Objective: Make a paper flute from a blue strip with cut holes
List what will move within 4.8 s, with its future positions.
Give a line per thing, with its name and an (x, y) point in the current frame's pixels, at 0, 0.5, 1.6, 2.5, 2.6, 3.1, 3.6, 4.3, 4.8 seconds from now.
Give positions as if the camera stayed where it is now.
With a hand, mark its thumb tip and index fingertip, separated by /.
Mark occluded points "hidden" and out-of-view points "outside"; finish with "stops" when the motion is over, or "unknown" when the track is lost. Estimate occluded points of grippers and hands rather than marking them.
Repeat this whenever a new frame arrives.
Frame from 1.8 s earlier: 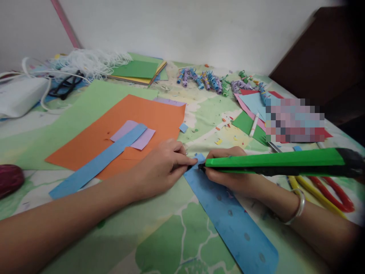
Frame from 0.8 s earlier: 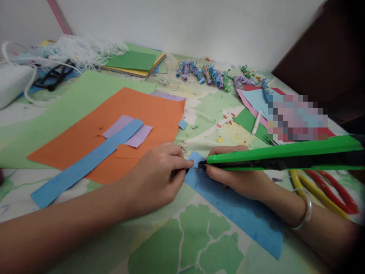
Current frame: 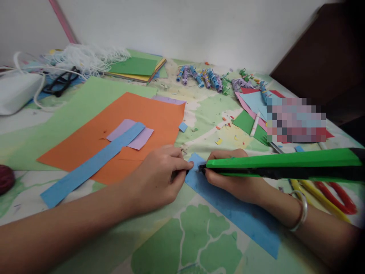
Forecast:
wide blue paper strip with holes: (233, 203) (226, 188) (220, 186) (225, 221) (230, 225) (241, 243) (243, 246) outside hidden
green utility knife: (285, 164) (304, 162) (344, 236) hidden hidden hidden hidden outside hidden
left hand: (186, 168)/(197, 172) (182, 146)/(191, 141) (200, 126)/(194, 126) (196, 150)/(194, 147) (203, 147)/(201, 140) (209, 161)/(209, 140) (202, 157)/(206, 136) (221, 172)/(214, 139) unknown
right hand: (207, 169)/(211, 177) (236, 136)/(227, 128) (232, 173)/(228, 174) (235, 194)/(236, 199) (239, 191)/(239, 197) (242, 200)/(240, 202) (257, 196)/(242, 179) (256, 209)/(237, 177) (268, 229)/(239, 187)

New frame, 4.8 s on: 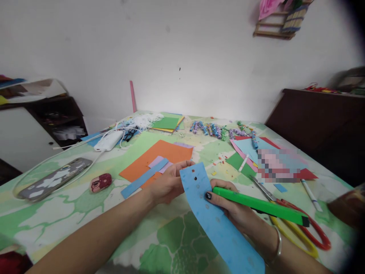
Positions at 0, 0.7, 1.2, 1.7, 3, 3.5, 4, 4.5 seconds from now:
wide blue paper strip with holes: (217, 222) (202, 200) (206, 220) (205, 217) (224, 224) (217, 224) (213, 224) (213, 220)
green utility knife: (259, 205) (262, 213) (263, 213) (262, 216) (278, 221) (261, 207) (248, 193) (232, 179)
left hand: (196, 178)/(197, 170) (193, 171)/(185, 164) (202, 185)/(198, 173) (201, 182)/(198, 174) (195, 172)/(190, 170) (181, 183)/(180, 184) (218, 262)/(217, 226) (208, 239)/(216, 224)
right hand: (209, 195)/(208, 189) (210, 188)/(211, 189) (211, 191)/(208, 184) (210, 190)/(207, 189) (215, 187)/(214, 187) (213, 186)/(212, 181) (212, 181)/(207, 175) (201, 193)/(200, 192)

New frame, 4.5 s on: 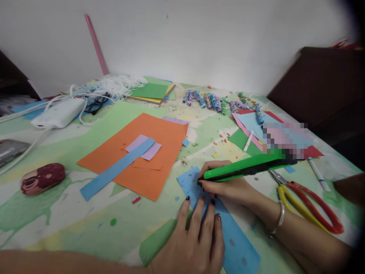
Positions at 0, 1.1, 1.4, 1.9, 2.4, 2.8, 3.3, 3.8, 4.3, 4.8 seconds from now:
wide blue paper strip with holes: (218, 216) (216, 220) (215, 221) (216, 219) (223, 217) (223, 207) stops
green utility knife: (249, 166) (258, 172) (259, 174) (256, 173) (258, 178) (252, 171) (250, 168) (257, 172) stops
left hand: (213, 243)/(223, 222) (213, 245)/(220, 220) (213, 244)/(220, 219) (213, 244)/(218, 222) (188, 171)/(189, 167) (192, 174)/(183, 182) stops
right hand: (202, 183)/(200, 183) (202, 186)/(201, 186) (203, 187)/(201, 186) (204, 187)/(202, 188) (204, 189)/(200, 189) (204, 187)/(201, 188) (205, 188)/(202, 187) (205, 188)/(203, 190) stops

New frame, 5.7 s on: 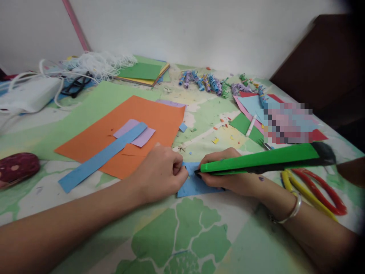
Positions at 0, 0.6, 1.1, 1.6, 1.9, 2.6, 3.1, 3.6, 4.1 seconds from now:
wide blue paper strip with holes: (214, 178) (212, 178) (212, 177) (212, 178) (211, 176) (207, 174) (208, 174) (206, 173) (205, 173)
left hand: (183, 168)/(171, 176) (188, 161)/(179, 168) (188, 161)/(179, 168) (188, 161)/(179, 169) (186, 160)/(179, 170) (189, 165)/(177, 172) (189, 165)/(177, 173) (186, 169)/(172, 181) (187, 170)/(171, 181)
right hand: (203, 175)/(202, 177) (203, 173)/(206, 177) (203, 173)/(205, 178) (203, 173)/(205, 177) (203, 175)/(207, 179) (202, 173)/(211, 180) (204, 173)/(205, 178) (203, 177)/(206, 184) (201, 175)/(209, 184)

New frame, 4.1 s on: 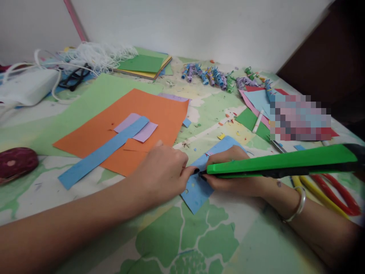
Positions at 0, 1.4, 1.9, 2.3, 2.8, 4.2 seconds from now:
wide blue paper strip with holes: (211, 170) (210, 169) (200, 158) (200, 158) (200, 157) (203, 156)
green utility knife: (282, 163) (288, 178) (278, 154) (282, 157) (280, 156) (279, 162)
large orange paper sheet: (127, 132) (127, 132) (127, 132) (127, 132) (127, 132) (101, 128)
narrow blue paper strip: (107, 151) (107, 151) (107, 151) (107, 151) (107, 151) (84, 155)
small purple paper piece: (136, 127) (136, 127) (136, 127) (136, 127) (136, 127) (116, 125)
left hand: (192, 167)/(176, 178) (193, 168)/(176, 180) (197, 177)/(202, 162) (195, 182)/(199, 171) (196, 183)/(199, 168) (191, 150)/(193, 145)
right hand: (207, 173)/(216, 182) (206, 175)/(214, 183) (207, 170)/(214, 176) (208, 171)/(216, 176) (208, 170)/(214, 176) (213, 171)/(203, 169)

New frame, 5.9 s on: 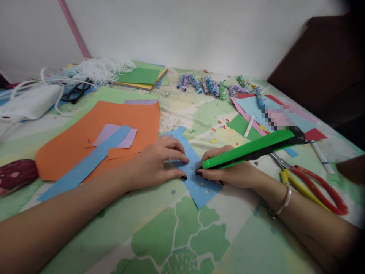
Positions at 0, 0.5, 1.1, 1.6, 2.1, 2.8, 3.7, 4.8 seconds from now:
green utility knife: (252, 150) (257, 151) (257, 151) (258, 151) (260, 152) (261, 152) (263, 154) (268, 156)
narrow blue paper strip: (88, 164) (88, 164) (88, 164) (88, 164) (89, 162) (75, 164) stops
left hand: (187, 174)/(189, 165) (180, 171)/(193, 183) (180, 171)/(192, 182) (185, 174)/(198, 160) (189, 189)/(195, 154) (187, 184)/(191, 160) (186, 179)/(191, 159) (187, 178)/(190, 158)

